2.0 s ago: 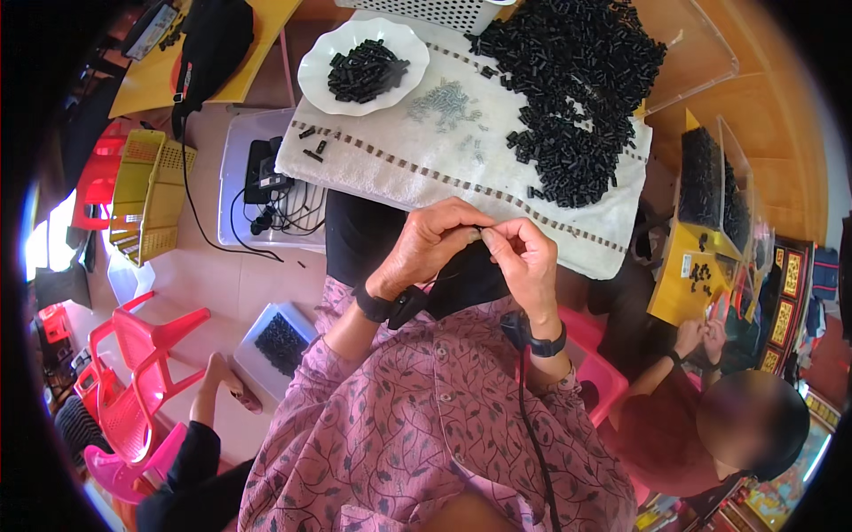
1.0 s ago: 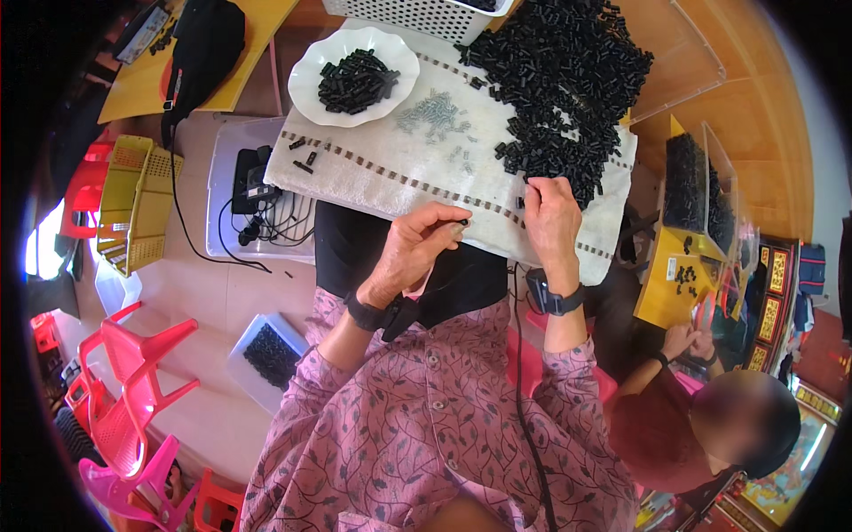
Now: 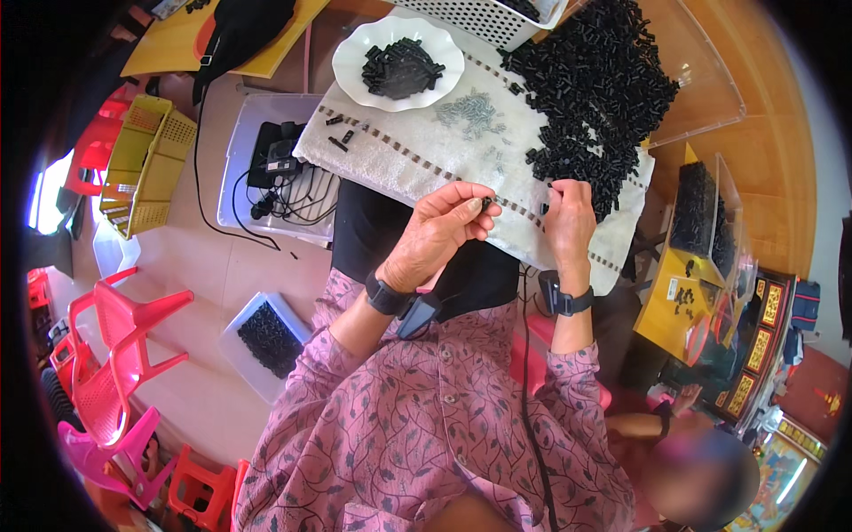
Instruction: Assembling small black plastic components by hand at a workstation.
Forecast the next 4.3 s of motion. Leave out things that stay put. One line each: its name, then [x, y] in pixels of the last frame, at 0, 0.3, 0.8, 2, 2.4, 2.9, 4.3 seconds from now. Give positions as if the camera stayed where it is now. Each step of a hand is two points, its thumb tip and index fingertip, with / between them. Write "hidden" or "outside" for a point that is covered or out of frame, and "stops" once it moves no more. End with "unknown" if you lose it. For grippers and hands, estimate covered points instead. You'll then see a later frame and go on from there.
tiny black plastic insert: hidden [532, 196] [512, 204] [498, 212] [494, 212] [491, 212] [484, 207]
right hand: [556, 190]/[558, 183] [537, 200]/[534, 194] [514, 212]/[516, 204] [501, 220]/[506, 216] [497, 217]/[500, 218] [494, 216]/[495, 215] [481, 217]/[487, 216]

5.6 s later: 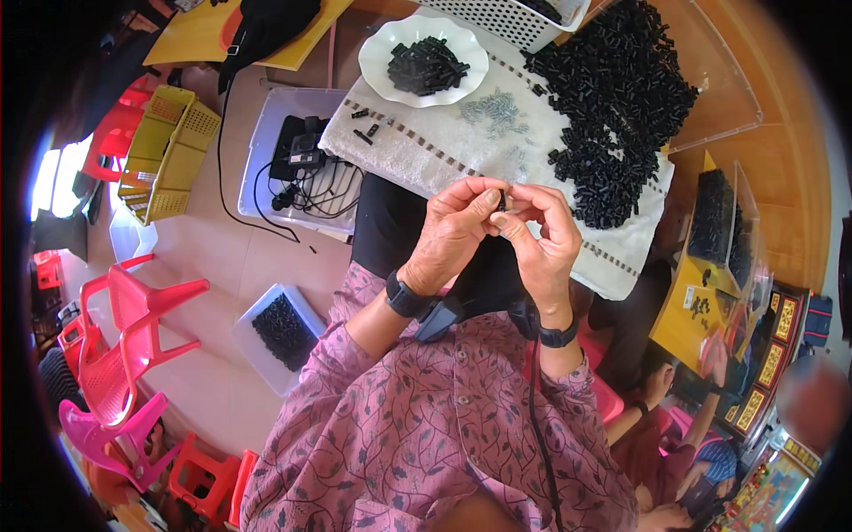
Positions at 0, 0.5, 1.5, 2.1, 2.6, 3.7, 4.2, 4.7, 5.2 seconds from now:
small black plastic housing: [502, 201] [512, 199] [512, 204] hidden hidden [434, 148] stops
small black plastic housing: hidden hidden hidden hidden hidden hidden [567, 210] [566, 210] [549, 210]
left hand: [489, 193]/[506, 185] [497, 204]/[513, 176] [505, 209]/[519, 189] [446, 167]/[442, 154] [444, 160]/[437, 144] [472, 185]/[470, 174] [559, 223]/[556, 207] [557, 217]/[557, 205] [540, 213]/[549, 200]
right hand: [500, 213]/[520, 195] [501, 213]/[519, 189] [505, 217]/[521, 198] [549, 214]/[552, 206] [530, 193]/[532, 190] [532, 179]/[534, 174] [587, 226]/[589, 222] [581, 231]/[581, 226] [561, 224]/[563, 217]

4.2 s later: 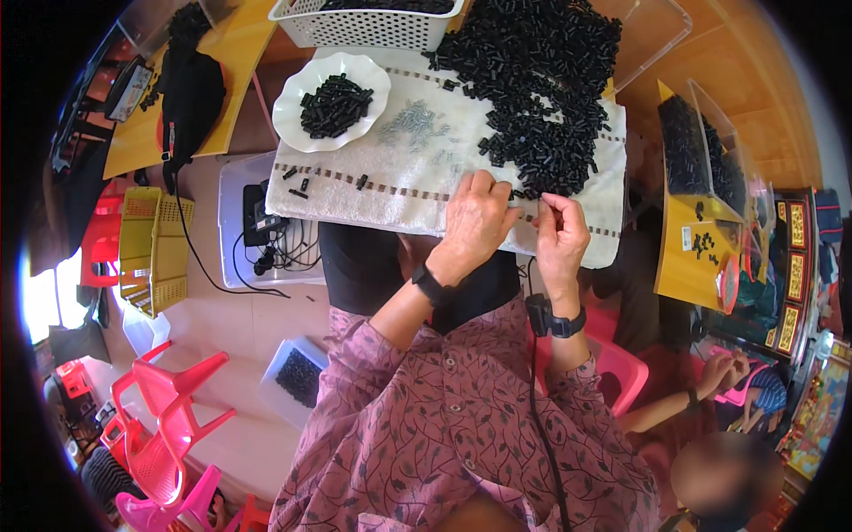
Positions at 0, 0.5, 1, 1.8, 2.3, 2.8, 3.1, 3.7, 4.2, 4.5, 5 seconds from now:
small black plastic housing: [516, 194] [517, 194] [492, 202] [454, 209] [448, 212] [447, 213] [446, 213] [444, 212] [445, 212] stops
left hand: [513, 211]/[505, 195] [510, 204]/[506, 192] [484, 208]/[491, 191] [440, 208]/[450, 196] [435, 212]/[445, 198] [433, 213]/[443, 200] [432, 213]/[442, 199] [432, 213]/[440, 198] [433, 212]/[443, 199] [433, 213]/[445, 198] [440, 216]/[450, 200]
right hand: [544, 204]/[544, 199] [538, 210]/[537, 206] [509, 212]/[508, 204] [486, 204]/[485, 197] [470, 212]/[470, 207] [461, 216]/[461, 210] stops

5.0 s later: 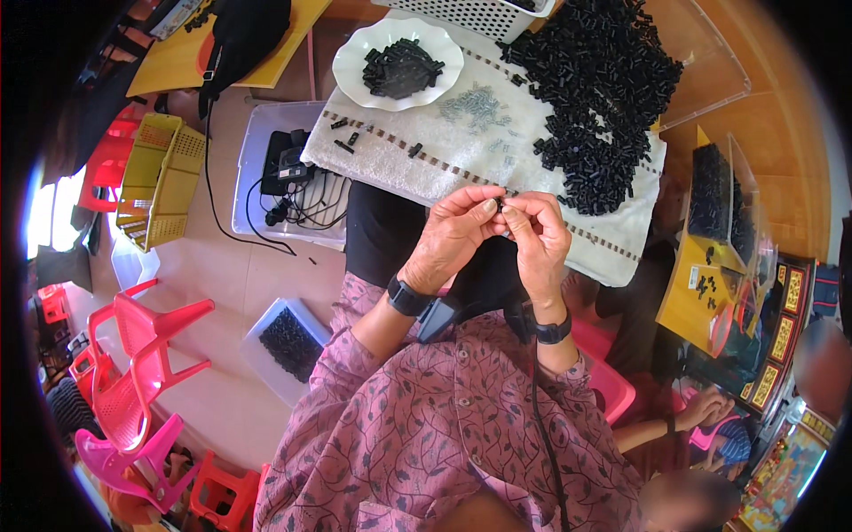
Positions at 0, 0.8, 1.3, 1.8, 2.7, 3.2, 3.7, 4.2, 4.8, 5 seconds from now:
small black plastic housing: [499, 202] [502, 205] [501, 207] [502, 207] [504, 213] [500, 225] [499, 211] [504, 222] stops
left hand: [486, 202]/[500, 189] [491, 205]/[501, 197] [487, 203]/[504, 192] [489, 206]/[503, 192] [497, 214]/[505, 204] [495, 224]/[505, 219] [486, 210]/[498, 202] [497, 222]/[504, 215] [493, 217]/[506, 210] [493, 216]/[504, 210]
right hand: [508, 209]/[510, 207] [506, 209]/[513, 207] [515, 208]/[515, 209] [513, 210]/[515, 210] [512, 212]/[517, 210] [504, 222]/[509, 226] [511, 213]/[510, 217] [505, 233]/[510, 227] stops

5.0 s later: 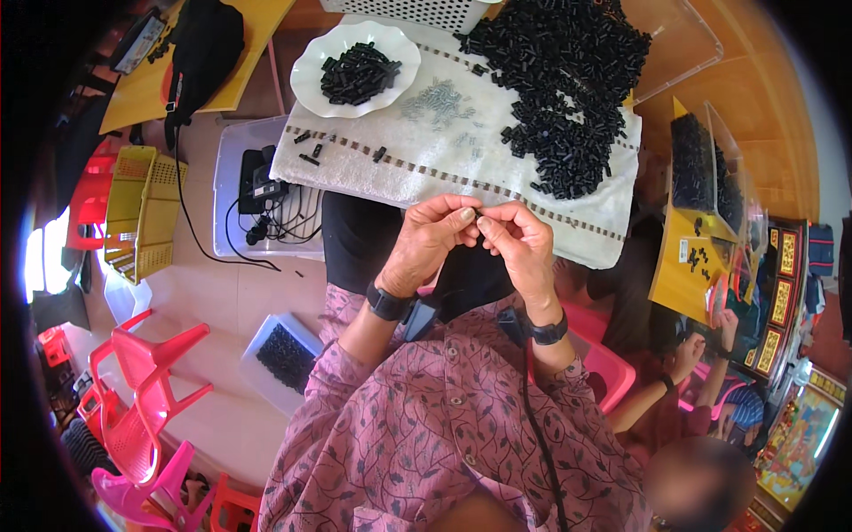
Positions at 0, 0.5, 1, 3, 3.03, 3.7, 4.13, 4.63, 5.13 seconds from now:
small black plastic housing: [477, 214] [473, 212] [466, 205] [463, 203] stops
left hand: [466, 211]/[477, 204] [464, 207]/[474, 203] [453, 198]/[463, 194] stops
right hand: [482, 220]/[483, 216] [478, 217]/[480, 216] [495, 208]/[498, 206] [540, 173]/[539, 164] [542, 170]/[542, 160] [556, 178]/[551, 171] [549, 175]/[546, 170] [530, 166]/[531, 162] [529, 171]/[533, 163]

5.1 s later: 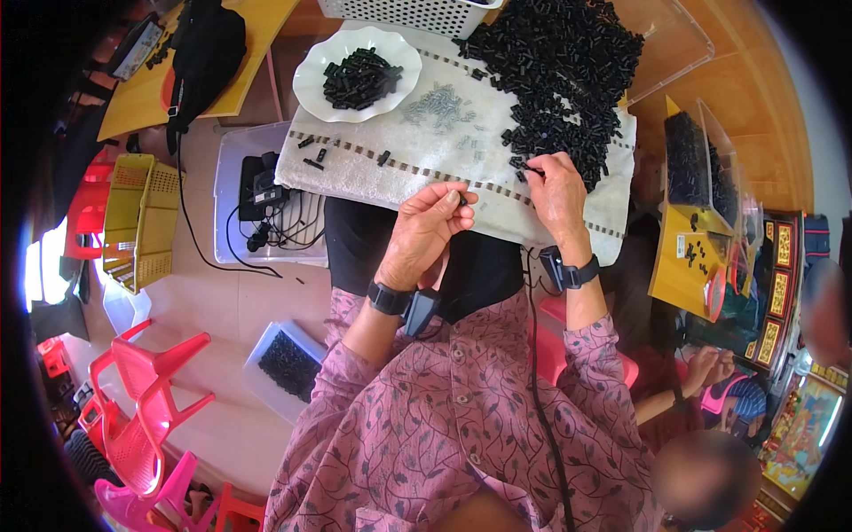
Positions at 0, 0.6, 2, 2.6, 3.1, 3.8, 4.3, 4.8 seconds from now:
small black plastic housing: [463, 201] [462, 194] [462, 192] [458, 191] [454, 190] stops
tiny black plastic insert: hidden [506, 176] [467, 198] [464, 197] [459, 196] stops
left hand: [450, 193]/[464, 185] [449, 192]/[462, 179] [450, 191]/[460, 178] [447, 190]/[456, 179] [445, 189]/[453, 177] [444, 189]/[452, 176] [428, 180]/[440, 168] [431, 182]/[440, 170]
right hand: [530, 173]/[534, 165] [512, 183]/[513, 178] [470, 207]/[477, 200] [466, 207]/[474, 201] [462, 203]/[471, 197] [462, 202]/[471, 197] [458, 203]/[465, 199] [455, 202]/[463, 196]

